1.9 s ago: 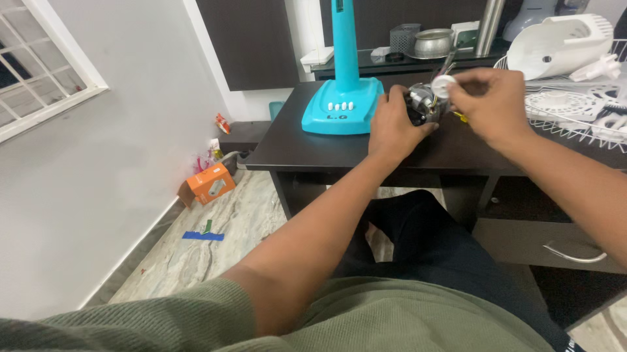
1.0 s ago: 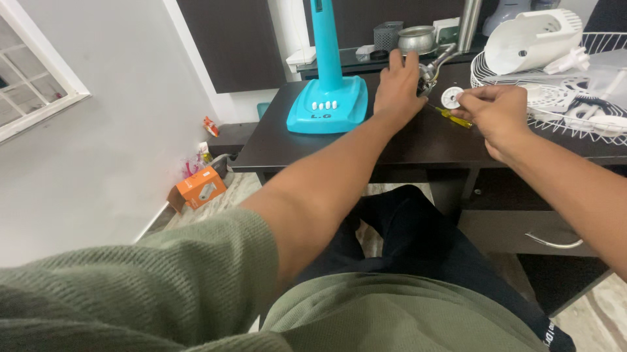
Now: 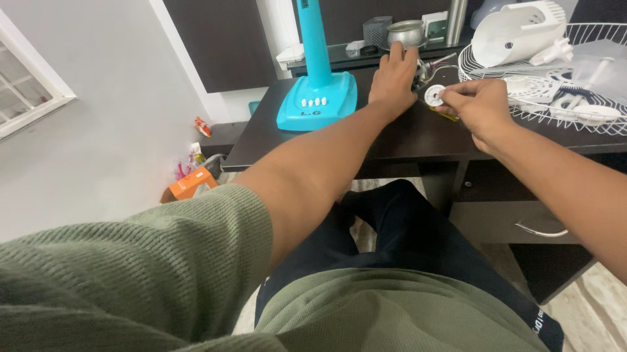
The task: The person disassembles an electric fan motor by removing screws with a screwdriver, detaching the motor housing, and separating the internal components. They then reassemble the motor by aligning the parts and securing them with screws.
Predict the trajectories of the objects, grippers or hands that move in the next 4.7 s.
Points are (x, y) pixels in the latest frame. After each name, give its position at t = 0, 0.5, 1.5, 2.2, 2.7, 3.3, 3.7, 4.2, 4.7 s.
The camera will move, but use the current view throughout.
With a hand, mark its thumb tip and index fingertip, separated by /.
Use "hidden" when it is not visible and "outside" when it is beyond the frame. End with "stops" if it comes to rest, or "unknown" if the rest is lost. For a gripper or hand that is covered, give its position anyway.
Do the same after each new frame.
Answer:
metal fan motor: (420, 73) (409, 70) (410, 74) (410, 74) (410, 74) (410, 74) (410, 80) (412, 83) (409, 76)
small white plastic disc: (435, 95) (430, 97) (395, 100) (424, 111) (409, 122) stops
left hand: (409, 95)/(413, 58) (390, 91)/(400, 61) (355, 100)/(386, 83) (387, 82)/(390, 63) (400, 82)/(404, 69) (400, 65)/(404, 55) (409, 85)/(413, 52) (402, 110)/(421, 70) (409, 88)/(412, 52)
right hand: (442, 93)/(441, 95) (438, 96)/(436, 96) (405, 92)/(401, 99) (428, 112)/(430, 105) (412, 101)/(407, 85) (437, 75)/(441, 71) (463, 117)/(464, 104) (465, 118)/(461, 104) (408, 135)/(403, 123)

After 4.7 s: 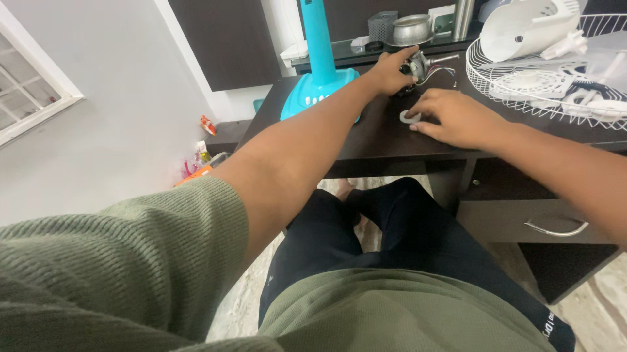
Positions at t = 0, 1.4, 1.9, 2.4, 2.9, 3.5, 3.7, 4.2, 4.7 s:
metal fan motor: (414, 69) (397, 79) (396, 82) (396, 81) (395, 77) (393, 80) stops
small white plastic disc: (409, 116) (425, 83) (412, 87) (403, 90) (401, 88) (397, 88) (397, 75) (397, 88) (392, 89)
left hand: (415, 82)/(418, 45) (412, 95)/(382, 76) (419, 107)/(385, 73) (416, 105)/(385, 74) (411, 106)/(388, 70) (408, 103)/(389, 68) (405, 107)/(389, 70) stops
right hand: (412, 130)/(408, 118) (433, 77)/(424, 80) (416, 96)/(412, 84) (412, 95)/(401, 86) (399, 100)/(407, 88) (403, 95)/(400, 83) (404, 76)/(403, 73) (405, 95)/(403, 85) (404, 95)/(395, 86)

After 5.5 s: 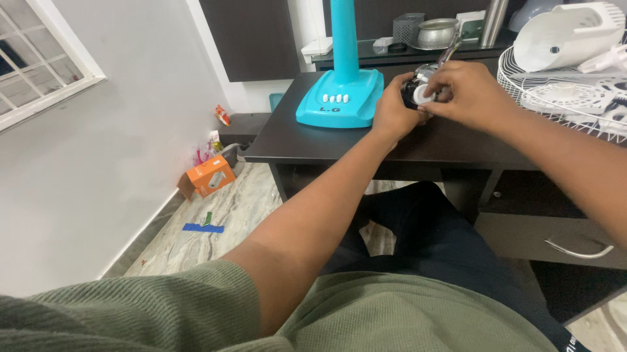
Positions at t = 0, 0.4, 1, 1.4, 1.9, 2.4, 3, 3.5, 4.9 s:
small white plastic disc: (423, 94) (451, 84) (433, 86) (423, 92) (433, 77) (453, 80) (429, 99) (420, 102) (436, 85)
left hand: (427, 114)/(411, 75) (434, 118)/(409, 76) (434, 115)/(412, 77) (432, 115)/(409, 77) (430, 115)/(407, 73) (428, 116)/(408, 78) (417, 118)/(403, 81) (420, 120)/(405, 51) (429, 115)/(404, 51)
right hand: (424, 108)/(427, 94) (460, 75)/(448, 78) (443, 86)/(437, 82) (428, 100)/(427, 91) (443, 85)/(444, 77) (459, 89)/(462, 84) (431, 112)/(428, 88) (421, 115)/(420, 92) (442, 80)/(443, 84)

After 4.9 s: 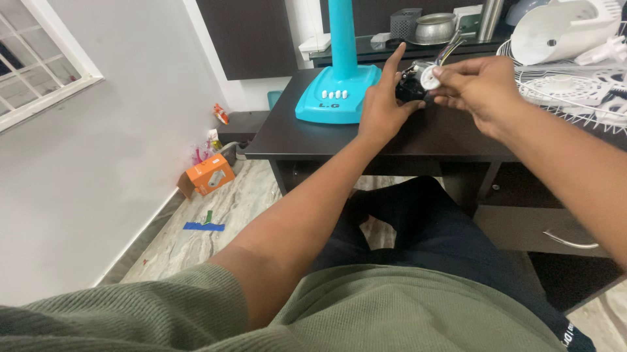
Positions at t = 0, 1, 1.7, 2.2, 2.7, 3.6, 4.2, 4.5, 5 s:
metal fan motor: (413, 83) (418, 88) (417, 88) (419, 88) (421, 84) (426, 83) (415, 56) (409, 65) (421, 83)
small white plastic disc: (431, 77) (428, 89) (427, 91) (443, 86) (455, 78) (454, 96) (464, 91) (467, 90) (441, 99)
left hand: (425, 108)/(399, 43) (426, 124)/(400, 60) (427, 123)/(405, 72) (430, 123)/(401, 64) (437, 109)/(400, 62) (425, 125)/(423, 57) (404, 26)/(417, 48) (420, 77)/(394, 52) (416, 120)/(426, 53)
right hand: (438, 72)/(438, 76) (431, 103)/(428, 87) (429, 103)/(430, 89) (454, 77)/(448, 86) (470, 74)/(464, 77) (463, 92)/(458, 93) (478, 85)/(469, 90) (479, 83)/(470, 87) (452, 97)/(446, 101)

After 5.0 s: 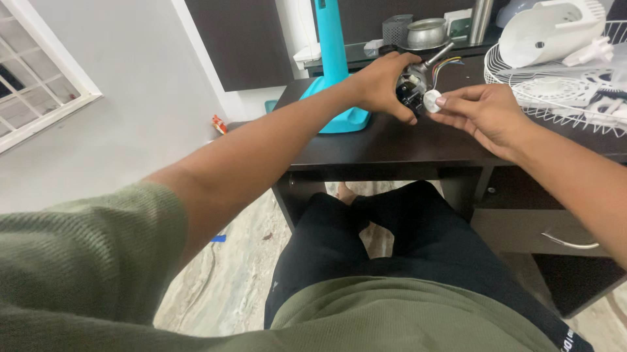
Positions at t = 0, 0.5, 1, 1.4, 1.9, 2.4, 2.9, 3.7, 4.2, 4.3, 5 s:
small white plastic disc: (432, 101) (426, 99) (425, 97) (426, 95) (425, 95) (423, 93) (438, 92) (438, 86) (434, 91) (435, 92) (430, 78)
left hand: (409, 122)/(417, 57) (409, 119)/(415, 69) (407, 116)/(412, 70) (408, 115)/(410, 69) (409, 116)/(410, 71) (409, 116)/(410, 70) (412, 116)/(413, 70) (423, 109)/(418, 77) (420, 110)/(419, 72) (421, 111)/(419, 70) (421, 114)/(417, 77)
right hand: (443, 98)/(437, 102) (433, 103)/(432, 96) (432, 110)/(423, 86) (429, 94)/(423, 85) (432, 104)/(423, 85) (429, 105)/(427, 87) (451, 85)/(442, 90) (441, 97)/(446, 86) (438, 102)/(444, 90) (437, 101)/(443, 89) (433, 90)/(437, 72)

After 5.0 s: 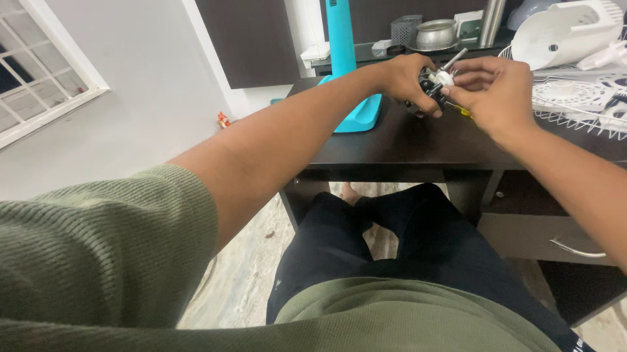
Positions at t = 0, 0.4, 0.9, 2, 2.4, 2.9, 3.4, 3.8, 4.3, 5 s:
metal fan motor: (428, 88) (427, 90) (422, 89) (424, 87) (429, 89) (432, 89) (431, 89) (435, 94) (436, 91) (429, 102)
small white plastic disc: (444, 79) (437, 86) (435, 89) (437, 93) (443, 90) (445, 94) (443, 92) (464, 87) (466, 82) (463, 79)
small metal screw: hidden hidden hidden hidden (490, 89) (468, 78) (485, 54) (481, 62) (472, 76) (472, 74)
left hand: (433, 116)/(429, 77) (430, 118)/(429, 77) (451, 112)/(391, 59) (456, 118)/(402, 68) (457, 116)/(402, 66) (447, 119)/(412, 65) (447, 118)/(411, 63) (448, 115)/(417, 61) (439, 98)/(424, 58) (476, 90)/(474, 57)
right hand: (446, 91)/(451, 73) (440, 98)/(439, 81) (453, 94)/(446, 74) (501, 117)/(503, 104) (499, 90)/(501, 80) (473, 79)/(482, 71) (495, 52)/(493, 44) (490, 63)/(487, 53) (480, 78)/(479, 71) (477, 76)/(478, 67)

